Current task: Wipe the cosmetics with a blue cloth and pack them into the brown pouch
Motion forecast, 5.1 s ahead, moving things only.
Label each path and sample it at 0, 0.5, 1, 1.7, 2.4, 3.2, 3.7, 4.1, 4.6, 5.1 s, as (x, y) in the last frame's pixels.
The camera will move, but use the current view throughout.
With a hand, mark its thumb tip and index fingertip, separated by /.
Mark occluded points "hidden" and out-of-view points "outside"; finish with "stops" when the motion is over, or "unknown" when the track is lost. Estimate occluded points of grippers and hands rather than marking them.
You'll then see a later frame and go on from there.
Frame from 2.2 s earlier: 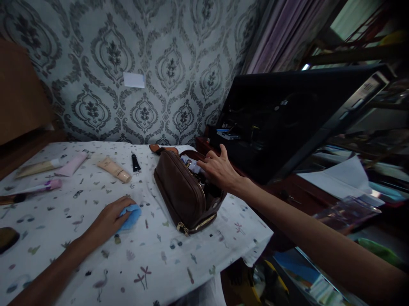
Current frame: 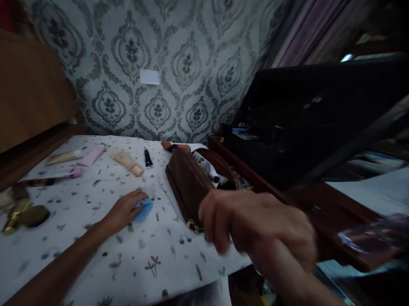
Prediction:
blue cloth: (144, 209) (144, 208) (146, 206) (195, 185) (194, 196) (154, 197) (130, 181) (135, 179) (98, 169) hidden
brown leather pouch: (198, 183) (198, 183) (198, 183) (208, 189) (208, 188) (203, 185) stops
left hand: (146, 201)/(150, 203) (144, 203)/(149, 201) (145, 203)/(148, 206) (183, 189)/(211, 186) (182, 196)/(211, 188) (150, 194)/(161, 185) (126, 175)/(135, 166) (133, 172)/(144, 165) (99, 161)/(97, 155) unknown

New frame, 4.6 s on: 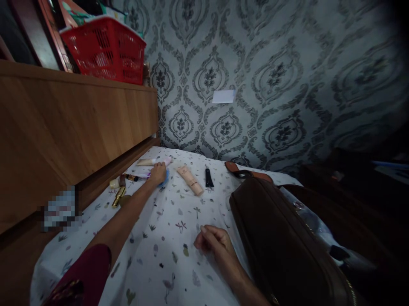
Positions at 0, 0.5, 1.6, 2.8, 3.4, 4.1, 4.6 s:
blue cloth: (164, 178) hidden (177, 197) (176, 212) (179, 214) (170, 209) (168, 206)
pink tube with silver cap: (168, 162) hidden (190, 198) (192, 224) (192, 222) (189, 220) (187, 219)
right hand: (200, 224)/(198, 247) (198, 226)/(197, 247) (197, 226)/(196, 245) (193, 231)/(193, 223) (195, 229)/(194, 220) stops

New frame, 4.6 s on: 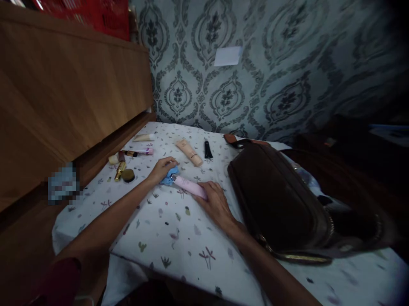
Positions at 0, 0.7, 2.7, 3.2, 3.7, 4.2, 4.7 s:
blue cloth: (170, 176) (178, 185) (181, 186) (180, 186) (174, 180) (178, 193) (176, 197)
pink tube with silver cap: (189, 186) (197, 190) (197, 190) (187, 187) (186, 184) (197, 191) (196, 193)
left hand: (177, 163)/(178, 167) (191, 175)/(187, 178) (194, 178)/(185, 177) (193, 178)/(185, 178) (184, 164)/(182, 170) (189, 173)/(182, 181) (187, 169)/(184, 182)
right hand: (196, 194)/(195, 186) (261, 221)/(256, 207) unknown

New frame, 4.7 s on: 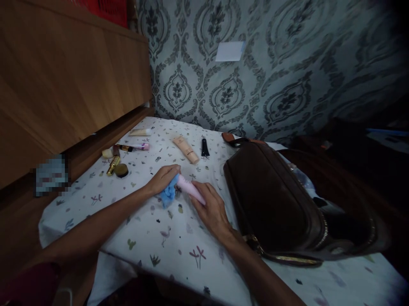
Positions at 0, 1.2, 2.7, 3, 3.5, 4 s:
blue cloth: (169, 193) (169, 191) (171, 189) (170, 191) (174, 191) (182, 193)
pink tube with silver cap: (190, 190) (190, 189) (198, 195) (197, 200) (192, 193) (193, 189)
left hand: (182, 165)/(178, 178) (180, 167)/(179, 177) (181, 173)/(186, 170) (182, 170)/(185, 172) (183, 165)/(183, 173) (195, 182)/(196, 184)
right hand: (192, 195)/(190, 184) (190, 196)/(189, 189) (195, 194)/(192, 194) (195, 190)/(187, 196) (197, 185)/(186, 194) (195, 187)/(191, 191)

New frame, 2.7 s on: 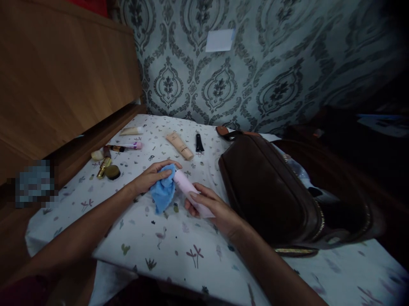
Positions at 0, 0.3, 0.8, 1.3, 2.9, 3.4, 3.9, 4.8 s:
blue cloth: (164, 190) (162, 191) (167, 191) (175, 193) (176, 208) (173, 204) (174, 205) (260, 179)
pink tube with silver cap: (192, 193) (191, 198) (187, 191) (187, 187) (211, 188) (209, 172) (233, 179) (374, 232)
brown leather pouch: (288, 192) (288, 192) (288, 192) (288, 192) (288, 192) (288, 192) (288, 192) (290, 208)
left hand: (173, 171)/(179, 168) (173, 169)/(178, 170) (174, 164)/(176, 172) (187, 181)/(190, 182) (187, 220)/(190, 211) (187, 204)/(189, 197) (194, 199)/(194, 199) (250, 174)/(285, 176)
right hand: (188, 193)/(186, 193) (188, 189)/(180, 195) (190, 183)/(180, 194) (188, 185)/(185, 189) (213, 171)/(210, 173) (184, 188)/(188, 189) (205, 198)/(205, 197) outside/(360, 254)

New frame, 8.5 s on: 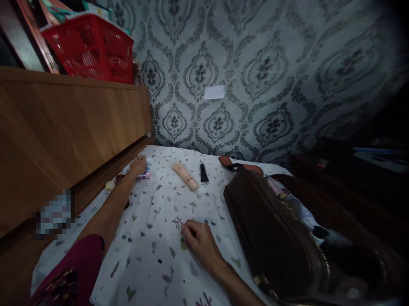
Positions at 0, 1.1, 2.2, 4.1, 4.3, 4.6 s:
blue cloth: (144, 172) hidden hidden (153, 203) (149, 198) (151, 208)
beige tube with white cap: (143, 159) hidden hidden hidden (164, 206) (164, 206)

